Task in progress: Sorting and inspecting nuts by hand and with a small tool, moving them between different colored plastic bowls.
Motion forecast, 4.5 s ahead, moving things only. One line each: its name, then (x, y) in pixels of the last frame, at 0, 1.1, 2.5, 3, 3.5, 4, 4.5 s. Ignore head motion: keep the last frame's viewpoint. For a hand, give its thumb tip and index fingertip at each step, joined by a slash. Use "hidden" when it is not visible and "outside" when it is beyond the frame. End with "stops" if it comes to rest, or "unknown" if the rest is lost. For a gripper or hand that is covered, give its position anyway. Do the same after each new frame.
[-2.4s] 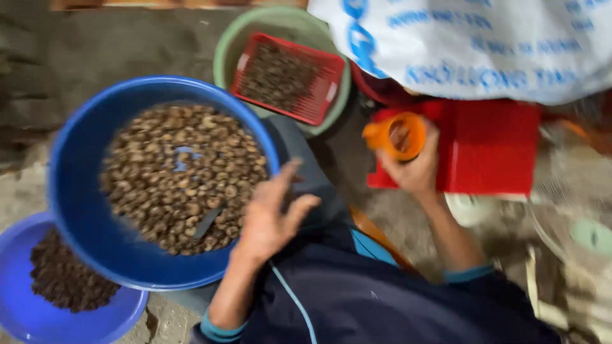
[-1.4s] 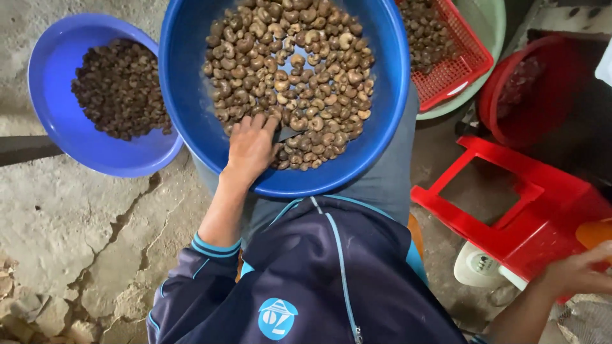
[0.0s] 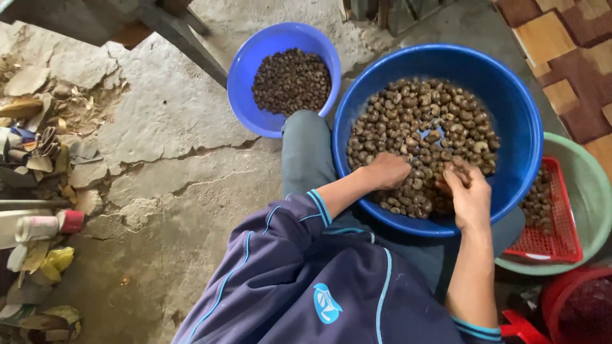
small dark knife: hidden (422, 147) (446, 147) (446, 149) (452, 144) (463, 139) (443, 131)
cashew nut: (459, 174) (454, 167) (458, 157) (463, 162) (469, 159) (522, 182) hidden
left hand: (401, 178)/(397, 176) (441, 158)/(448, 159) (458, 149)/(453, 146) (459, 156)/(453, 152) (465, 153)/(465, 150) (473, 147)/(470, 145) (450, 136)/(448, 137)
right hand: (449, 173)/(456, 163) (454, 172)/(464, 162) (461, 161)/(472, 157) (454, 165)/(468, 157) (466, 163)/(478, 157) (514, 165)/(525, 157) (580, 204)/(609, 204)

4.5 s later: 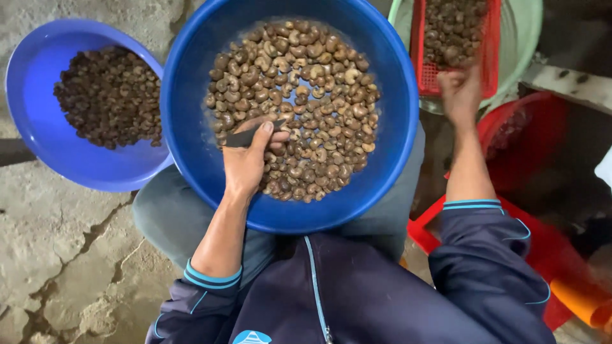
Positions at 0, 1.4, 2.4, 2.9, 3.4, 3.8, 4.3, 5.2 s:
small dark knife: (249, 137) (241, 124) (251, 138) (242, 140) (245, 141) (243, 141) (249, 143) (232, 127)
cashew nut: hidden hidden (292, 115) (289, 118) (287, 117) (284, 119) (296, 110) (459, 73)
left hand: (267, 125)/(272, 119) (256, 116)/(261, 104) (273, 128)/(279, 115) (271, 129)/(275, 118) (268, 128)/(276, 114) (271, 130)/(274, 118) (275, 135)/(281, 124) (245, 120)/(253, 106)
right hand: (441, 77)/(462, 62) (299, 125)/(294, 115) (290, 125)/(289, 100) (294, 126)/(283, 103) (291, 126)/(286, 108) (287, 129)/(285, 115) (304, 114)/(296, 119) (447, 87)/(456, 70)

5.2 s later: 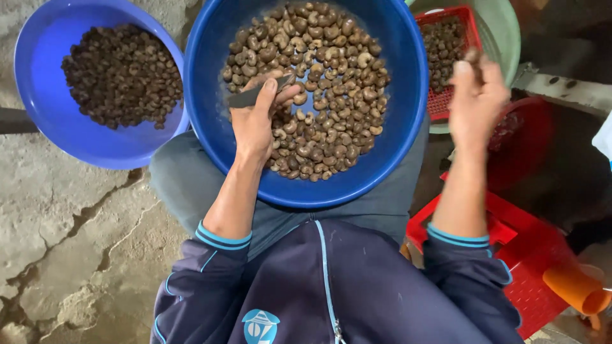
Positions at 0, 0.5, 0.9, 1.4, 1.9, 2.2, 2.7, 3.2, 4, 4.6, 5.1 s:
small dark knife: (256, 93) (242, 92) (254, 90) (269, 101) (270, 102) (270, 102) (271, 105) (268, 104) (269, 106) (257, 94) (243, 90)
cashew nut: hidden hidden hidden (311, 87) (309, 86) (309, 86) (310, 88) (309, 90) (313, 87) (456, 54) hidden
left hand: (271, 85)/(277, 76) (258, 81)/(265, 70) (266, 82)/(274, 70) (297, 91)/(300, 80) (294, 91)/(303, 79) (293, 91)/(301, 80) (297, 94)/(303, 81) (294, 92)/(302, 82) (300, 100)/(305, 89) (272, 84)/(280, 76) (252, 78)/(260, 68)
right hand: (459, 69)/(468, 54) (302, 111)/(300, 93) (298, 112)/(304, 104) (316, 89)/(315, 80) (317, 91)/(313, 78) (316, 91)/(313, 76) (307, 97)/(310, 78) (309, 94)/(313, 76) (311, 94)/(305, 84) (443, 64)/(460, 43) (317, 89)/(319, 80)

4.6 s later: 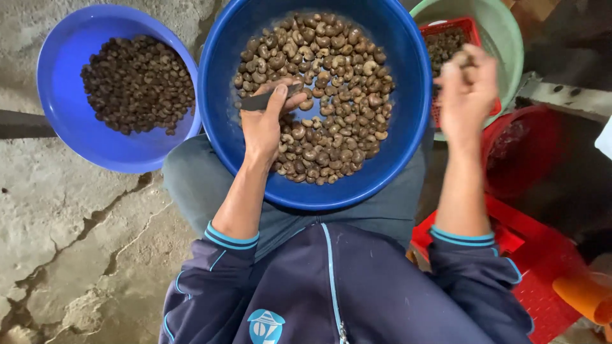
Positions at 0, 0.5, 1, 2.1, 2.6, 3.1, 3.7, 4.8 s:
small dark knife: (267, 98) (253, 95) (259, 98) (273, 107) (272, 110) (271, 101) (271, 104) (263, 101)
cashew nut: hidden hidden hidden (308, 89) (308, 96) (308, 83) (313, 89) (341, 75)
left hand: (281, 89)/(288, 82) (262, 84)/(270, 74) (272, 85)/(278, 79) (288, 102)/(293, 90) (286, 102)/(292, 90) (290, 90)/(293, 82) (290, 90)/(297, 83) (275, 87)/(285, 78)
right hand: (448, 70)/(465, 49) (324, 94)/(327, 86) (297, 124)/(302, 109) (309, 97)/(310, 81) (309, 101)/(311, 89) (312, 95)/(321, 83) (309, 99)/(316, 85) (342, 77)/(342, 68)

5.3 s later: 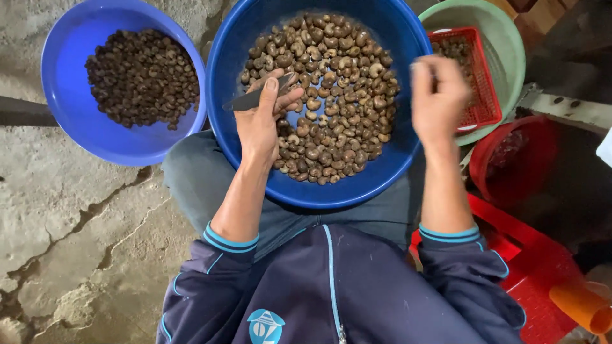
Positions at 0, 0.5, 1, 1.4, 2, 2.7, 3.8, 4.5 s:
small dark knife: (255, 97) (274, 97) (285, 107) (280, 108) (281, 111) (251, 94) (284, 110) (285, 112)
left hand: (272, 83)/(278, 72) (289, 88)/(298, 80) (307, 98)/(315, 89) (310, 99)/(315, 92) (307, 102)/(314, 92) (262, 82)/(266, 69) (295, 100)/(301, 90) (301, 109)/(311, 100)
right hand: (418, 68)/(420, 61) (339, 104)/(345, 94) (324, 106)/(329, 92) (320, 110)/(328, 101) (330, 102)/(327, 98) (411, 79)/(426, 62) (323, 99)/(322, 91) (329, 107)/(330, 103)

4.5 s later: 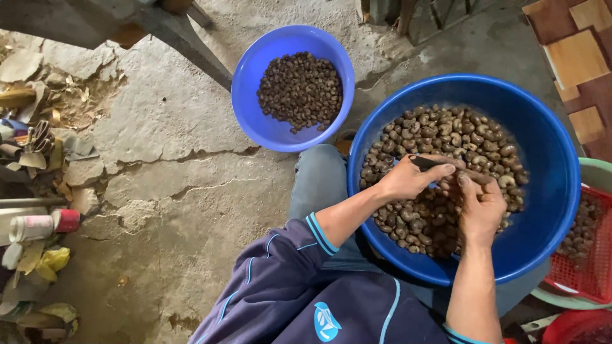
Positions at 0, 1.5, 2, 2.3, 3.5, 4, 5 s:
small dark knife: (429, 163) (428, 165) (428, 167) (433, 171) (413, 136) (409, 130) (433, 164)
left hand: (448, 169)/(457, 166) (450, 168)/(458, 164) (451, 175)/(458, 167) (453, 179)/(465, 172) (436, 135)/(441, 131) (430, 136)/(438, 129) (452, 166)/(467, 158)
right hand: (465, 180)/(466, 177) (462, 179)/(460, 167) (470, 181)/(465, 169) (465, 185)/(466, 169) outside (427, 156)/(432, 143) (464, 174)/(469, 162)

